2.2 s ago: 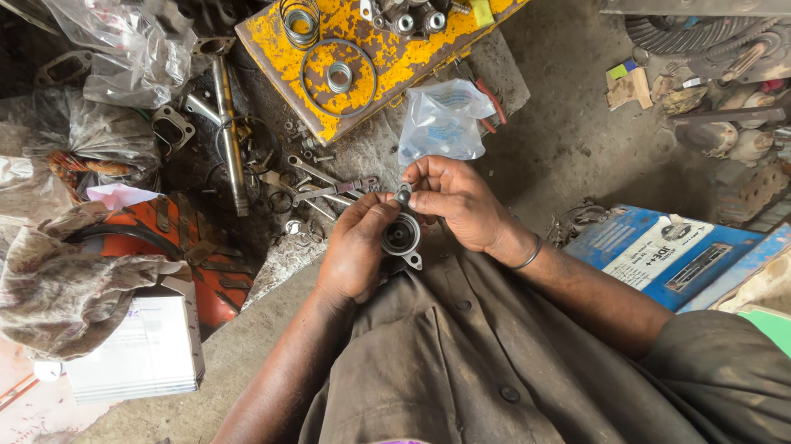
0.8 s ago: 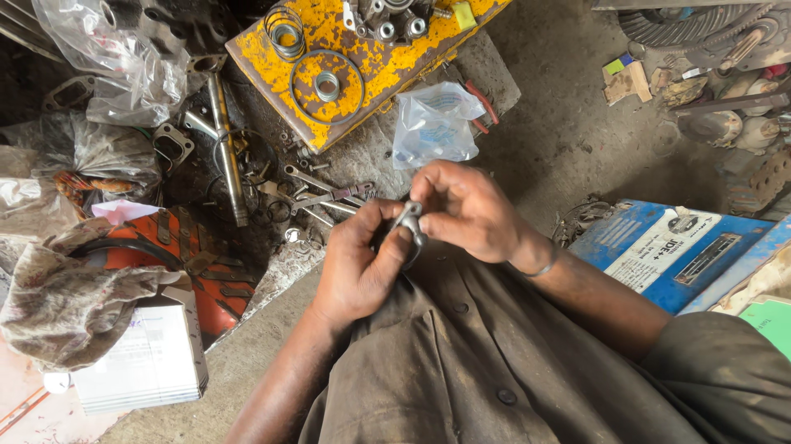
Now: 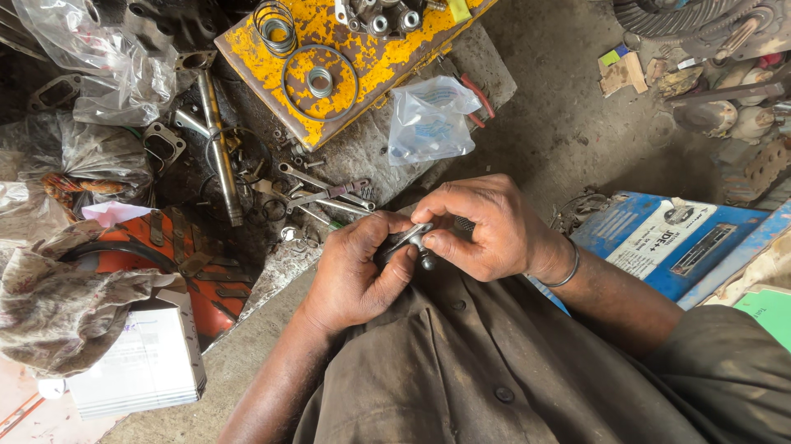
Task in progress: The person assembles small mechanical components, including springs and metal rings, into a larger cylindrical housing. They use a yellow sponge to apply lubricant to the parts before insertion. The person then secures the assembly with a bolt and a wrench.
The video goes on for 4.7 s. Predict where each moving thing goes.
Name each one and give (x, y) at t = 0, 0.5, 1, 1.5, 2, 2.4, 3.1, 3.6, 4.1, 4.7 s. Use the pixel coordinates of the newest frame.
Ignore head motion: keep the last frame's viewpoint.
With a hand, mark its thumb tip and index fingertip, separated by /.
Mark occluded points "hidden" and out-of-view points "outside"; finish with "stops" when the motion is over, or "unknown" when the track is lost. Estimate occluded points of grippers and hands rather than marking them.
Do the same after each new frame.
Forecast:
small round metal housing cover: (408, 243) (404, 244) (404, 242) (420, 154) (405, 77) (374, 49) stops
left hand: (408, 252)/(409, 229) (408, 252)/(409, 231) (396, 239)/(403, 227) (356, 190)/(364, 182) (359, 206)/(346, 203) (365, 241)/(354, 238) (304, 260)/(303, 258) (299, 270)/(302, 266) (297, 273)/(300, 271) (287, 291)/(292, 283)
right hand: (427, 236)/(424, 215) (425, 235)/(423, 219) (416, 220)/(416, 210) (453, 132)/(448, 133) (435, 83)/(436, 83) (424, 95)/(423, 87) (296, 215)/(295, 208) (257, 219)/(247, 212) (208, 205)/(213, 207) (211, 224)/(217, 225)

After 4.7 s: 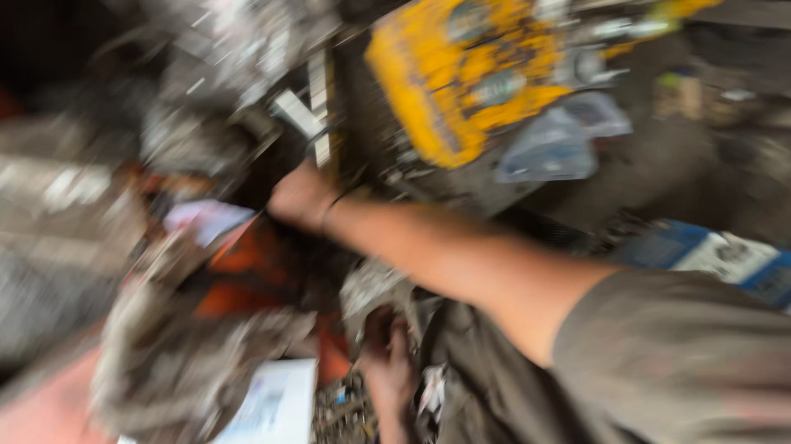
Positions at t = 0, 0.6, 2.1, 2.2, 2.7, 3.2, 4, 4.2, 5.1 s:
clear plastic bag of seals: (560, 141) (560, 141) (536, 114) (531, 106) (548, 206) (508, 192) (427, 128) (424, 133) (410, 150)
red-handled pliers: (612, 166) (612, 166) (612, 166) (612, 166) (612, 166) (612, 166) (556, 118) (540, 153) (540, 153)
left hand: (397, 322)/(393, 310) (425, 288)/(413, 279) (534, 114)/(550, 76) (528, 122)/(522, 112) (573, 216)/(576, 211) (533, 202)/(531, 195) (446, 143)/(441, 132) (443, 141)/(443, 120) (501, 209)/(495, 179)
right hand: (288, 208)/(292, 210) (379, 214)/(381, 215) (478, 265)/(472, 264) (479, 266)/(473, 267) (494, 264)/(491, 266) (556, 138)/(554, 135) (578, 122)/(595, 108) (617, 97)/(637, 87) (555, 334)/(549, 331)

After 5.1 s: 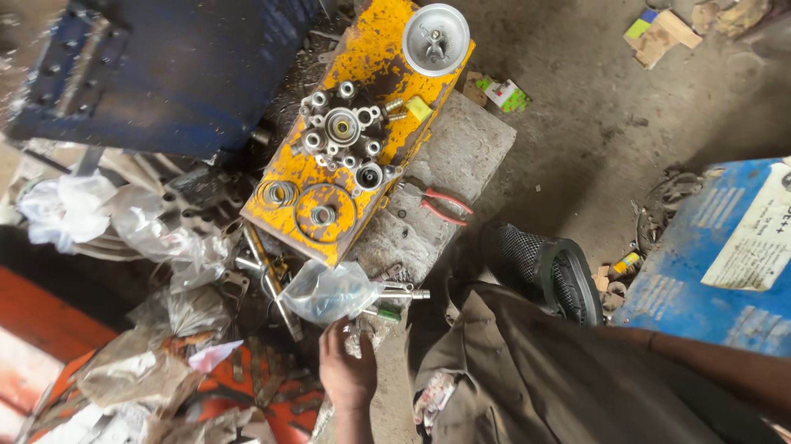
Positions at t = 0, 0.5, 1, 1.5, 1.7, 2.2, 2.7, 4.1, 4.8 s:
small round metal housing cover: (370, 176) (370, 176) (370, 176) (378, 190) (375, 191) (376, 187) (381, 187) (421, 333) (438, 356)
left hand: (361, 330)/(344, 317) (398, 299)/(383, 280) (402, 245)/(390, 225) (398, 233)/(388, 216) (395, 213)/(383, 195) (393, 193)/(389, 184) (389, 187)/(388, 187) (420, 323)/(421, 300) (440, 346)/(435, 323)
right hand: (589, 335)/(587, 331) (432, 202)/(437, 198) (407, 183)/(406, 175) (412, 188)/(408, 167) (408, 186)/(402, 168) (407, 179)/(398, 175) (410, 181)/(399, 173) (418, 289)/(407, 287) (452, 335)/(426, 324)

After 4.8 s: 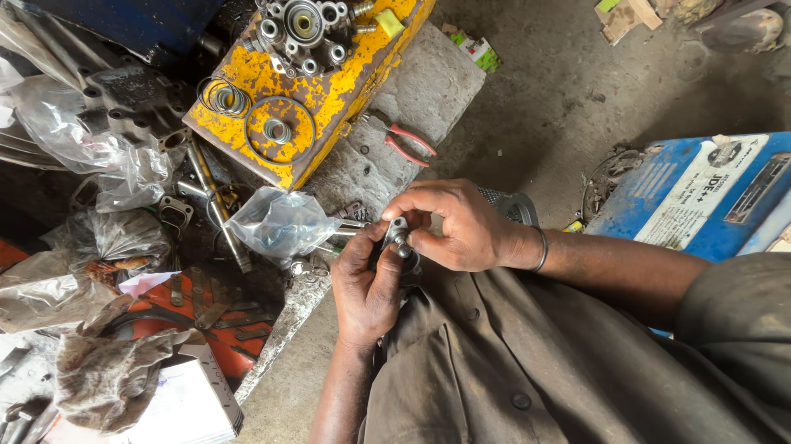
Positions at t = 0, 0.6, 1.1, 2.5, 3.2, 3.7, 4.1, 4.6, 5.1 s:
small round metal housing cover: (398, 247) (405, 264) (403, 279) (404, 266) (338, 290) (281, 304) (292, 288) (312, 260) (317, 274)
small yellow lubricant sachet: (389, 22) (389, 22) (389, 22) (389, 22) (389, 22) (389, 22) (389, 22) (407, 15) (396, 54)
left hand: (399, 246)/(396, 226) (395, 259)/(398, 242) (388, 252)/(399, 262) (375, 234)/(394, 237) (299, 274)/(328, 257) (239, 287)/(270, 271) (249, 269)/(280, 256) (273, 241)/(298, 230) (291, 269)/(314, 236)
right hand: (414, 231)/(390, 215) (411, 243)/(396, 229) (407, 242)/(400, 240) (396, 225)/(389, 224) (387, 221)/(395, 219) (471, 254)/(468, 247) (396, 206)/(400, 204) (423, 32)/(441, 16) (415, 70)/(426, 59)

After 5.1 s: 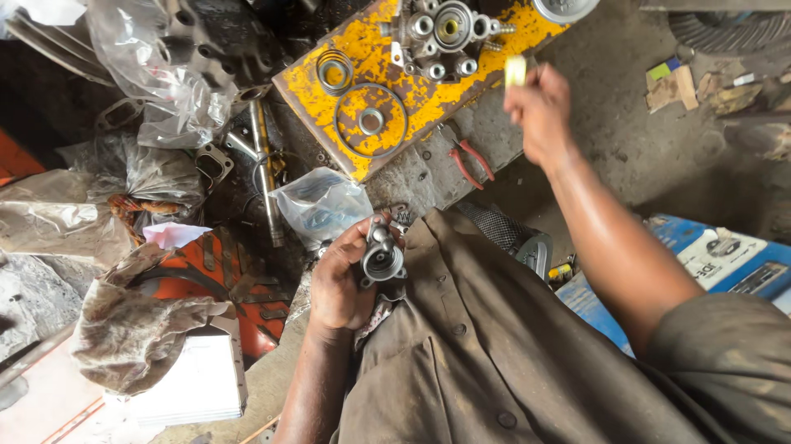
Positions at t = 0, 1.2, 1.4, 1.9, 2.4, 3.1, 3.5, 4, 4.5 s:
small yellow lubricant sachet: (515, 72) (409, 293) (412, 302) (415, 304) (425, 282) (421, 275) (414, 299) (419, 314) (425, 280)
left hand: (360, 247)/(386, 220) (373, 259)/(379, 233) (377, 258)/(379, 231) (378, 258)/(377, 230) (390, 262)/(379, 233) (378, 259)/(377, 233) (365, 255)/(372, 230) (382, 267)/(364, 245) (369, 256)/(370, 230)
right hand: (508, 91)/(521, 84) (436, 244)/(436, 234) (437, 245)/(440, 234) (439, 247)/(438, 236) (438, 243)/(440, 242) (436, 233)/(438, 235) (439, 253)/(416, 233) (447, 279)/(400, 225) (442, 246)/(414, 198)

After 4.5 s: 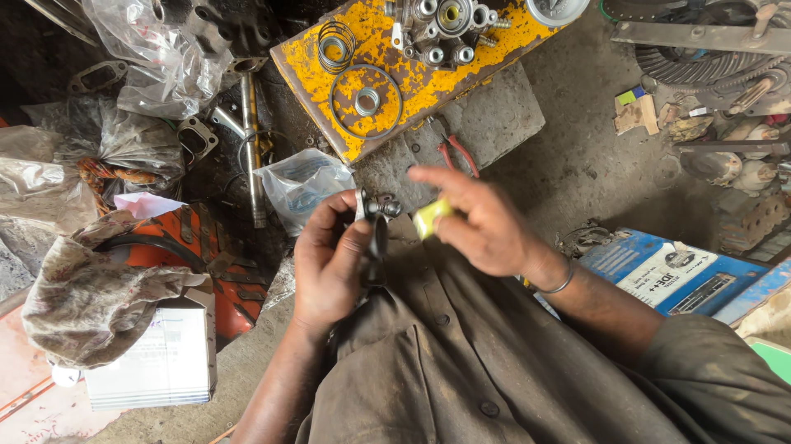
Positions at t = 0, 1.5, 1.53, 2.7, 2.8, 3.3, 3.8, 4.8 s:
small round metal housing cover: (374, 223) (383, 249) (383, 249) (391, 243) (392, 242) (389, 243) (392, 242) (391, 235)
small yellow lubricant sachet: (431, 218) (419, 192) (419, 193) (412, 197) (411, 200) (412, 207) (410, 203) (401, 212)
left hand: (363, 223)/(366, 200) (371, 232)/(392, 223) (371, 232)/(392, 223) (390, 237)/(399, 210) (389, 238)/(398, 210) (390, 239)/(396, 211) (384, 229)/(395, 212) (386, 233)/(394, 206)
right hand: (435, 218)/(412, 169) (428, 196)/(418, 179) (428, 197)/(417, 180) (420, 203)/(414, 178) (420, 203)/(415, 181) (422, 205)/(410, 185) (416, 207)/(413, 186) (414, 210)/(416, 203)

